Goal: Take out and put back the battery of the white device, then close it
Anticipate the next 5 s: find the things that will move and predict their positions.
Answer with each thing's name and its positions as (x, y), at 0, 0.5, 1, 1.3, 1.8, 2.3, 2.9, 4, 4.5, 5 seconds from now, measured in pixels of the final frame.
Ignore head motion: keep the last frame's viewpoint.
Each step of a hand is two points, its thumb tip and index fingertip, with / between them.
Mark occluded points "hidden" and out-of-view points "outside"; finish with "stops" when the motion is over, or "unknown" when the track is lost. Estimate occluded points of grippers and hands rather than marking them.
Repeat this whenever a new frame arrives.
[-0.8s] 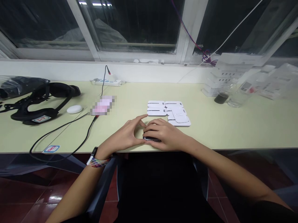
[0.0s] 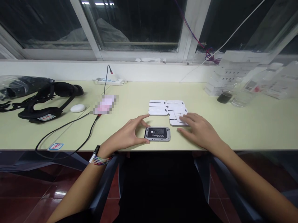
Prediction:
white pocket device with black stripe: (157, 134) (157, 137) (157, 136) (157, 135) (157, 135) (157, 134) (159, 133) (158, 131) (160, 128) (160, 131)
white back cover with blue sticker: (180, 115) (158, 129) (156, 130) (155, 132) (157, 133) (157, 133) (159, 130) (159, 129) hidden hidden
left hand: (151, 141)/(150, 116) (150, 141)/(150, 116) (150, 142)/(152, 120) (151, 142)/(154, 125) (151, 141)/(156, 127) (149, 139)/(153, 130) (145, 131)/(153, 129) (152, 133)/(159, 127) (150, 129)/(154, 120) (151, 130)/(155, 126)
right hand: (180, 128)/(179, 119) (170, 129)/(169, 128) (164, 128)/(160, 124) (165, 131)/(162, 126) (167, 140)/(163, 132) (168, 140)/(163, 133) (172, 133)/(166, 130) (167, 133)/(161, 129) (169, 130)/(164, 124) (164, 136)/(158, 124)

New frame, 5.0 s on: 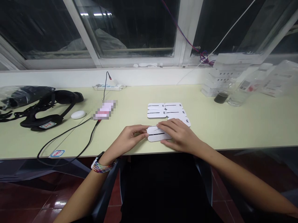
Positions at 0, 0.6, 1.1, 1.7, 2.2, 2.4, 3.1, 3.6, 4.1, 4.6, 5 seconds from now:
white pocket device with black stripe: (159, 134) (158, 109) (156, 100) (156, 103) (156, 106) stops
white pocket device with black stripe: (157, 114) (157, 114) (157, 114) (157, 117) (157, 122) (157, 123) (156, 129) (156, 127) (155, 132) (154, 136) (155, 139)
white pocket device with black stripe: (156, 106) (156, 106) (156, 106) (156, 110) (156, 113) stops
white back cover with blue sticker: hidden hidden hidden hidden hidden hidden hidden (155, 128) (155, 131) (153, 134) (154, 138)
left hand: (150, 133)/(154, 129) (147, 130)/(149, 120) (149, 134)/(155, 126) (149, 134)/(156, 123) (149, 134)/(156, 124) (149, 134)/(157, 124) (151, 137)/(154, 133) (145, 124)/(146, 121) (151, 137)/(153, 125) (151, 141)/(154, 123) (152, 146)/(158, 125)
right hand: (163, 139)/(156, 127) (161, 114)/(157, 106) (156, 102)/(154, 99) (157, 103)/(154, 102) (158, 106)/(155, 106) (158, 107)/(155, 107) (161, 130)/(159, 127) (164, 125)/(155, 121) (166, 131)/(158, 131) (167, 137)/(164, 139) (165, 142)/(164, 144)

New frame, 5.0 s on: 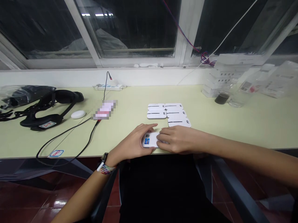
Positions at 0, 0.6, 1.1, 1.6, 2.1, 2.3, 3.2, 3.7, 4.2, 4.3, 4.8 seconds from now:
white back cover with blue sticker: (154, 139) (155, 139) (157, 139) (157, 139) (157, 139) (157, 138) (179, 114) (176, 112) stops
left hand: (151, 147)/(158, 126) (153, 147)/(159, 127) (154, 147)/(158, 126) (154, 147)/(158, 126) (155, 147)/(160, 125) (155, 147)/(160, 126) (156, 143)/(155, 119) (148, 143)/(153, 117) (151, 143)/(147, 114) (151, 143)/(147, 114) (153, 143)/(149, 117)
right hand: (165, 143)/(164, 146) (166, 143)/(163, 145) (164, 147)/(158, 134) (165, 147)/(161, 137) (166, 146)/(162, 138) (166, 144)/(161, 136) (184, 116)/(180, 109) (167, 127)/(165, 128) (151, 136)/(153, 136) stops

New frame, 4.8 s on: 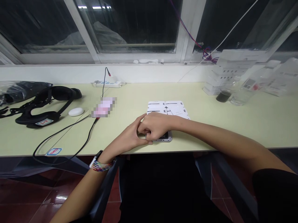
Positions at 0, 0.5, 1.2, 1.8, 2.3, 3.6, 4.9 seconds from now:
black rectangular battery: (161, 135) (159, 134) (170, 128) (178, 132) (178, 132) (172, 130) (158, 133)
right hand: (150, 135)/(152, 133) (149, 138)/(151, 133) (173, 132)/(175, 125) (186, 136)/(184, 128) (186, 138)/(183, 128) (179, 133)/(175, 118) (164, 138)/(154, 130)

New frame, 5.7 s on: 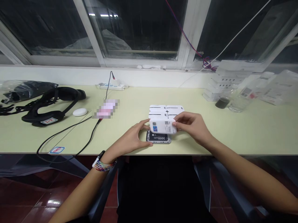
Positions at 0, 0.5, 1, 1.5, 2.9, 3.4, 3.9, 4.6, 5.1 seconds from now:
white pocket device with black stripe: (159, 138) (159, 137) (159, 137) (159, 137) (159, 133) (161, 133) (158, 130) (154, 130) (160, 101)
white back cover with blue sticker: (163, 126) (159, 135) (159, 136) (158, 135) (160, 131) (162, 131) hidden hidden hidden
left hand: (153, 143)/(151, 119) (153, 143)/(155, 126) (152, 143)/(156, 128) (152, 142)/(156, 131) (146, 135)/(156, 130) (152, 137)/(165, 130) (153, 129)/(156, 124) (147, 116)/(151, 113) (152, 105)/(153, 100)
right hand: (172, 124)/(174, 122) (169, 132)/(168, 131) (169, 143)/(166, 135) (169, 143)/(165, 136) (172, 131)/(166, 132) (171, 134)/(159, 130) (166, 131)/(159, 124) (158, 136)/(153, 129) (161, 103)/(158, 101)

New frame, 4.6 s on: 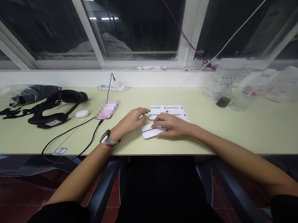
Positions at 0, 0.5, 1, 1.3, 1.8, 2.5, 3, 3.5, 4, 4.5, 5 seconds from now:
white pocket device with black stripe: (158, 108) (158, 108) (159, 109) (159, 111) (160, 114) stops
white pocket device with black stripe: (154, 130) (160, 101) (160, 103) (159, 104) (159, 106) stops
white pocket device with black stripe: (156, 115) (156, 115) (159, 117) (159, 118) (160, 123) stops
left hand: (147, 117)/(151, 113) (152, 105)/(153, 100) (156, 110)/(157, 103) (157, 112)/(159, 107) (158, 115)/(162, 111) (158, 117)/(162, 112) (159, 118)/(162, 113) (159, 118)/(161, 113) (160, 118)/(162, 113) (151, 105)/(155, 98) (151, 101)/(155, 101)
right hand: (157, 135)/(152, 129) (161, 103)/(158, 101) (164, 104)/(158, 103) (163, 106)/(158, 104) (163, 108)/(157, 107) (164, 109)/(158, 107) (163, 110)/(158, 108) (163, 110)/(158, 108) (164, 110)/(158, 108) (189, 103)/(187, 98) (184, 107)/(183, 102)

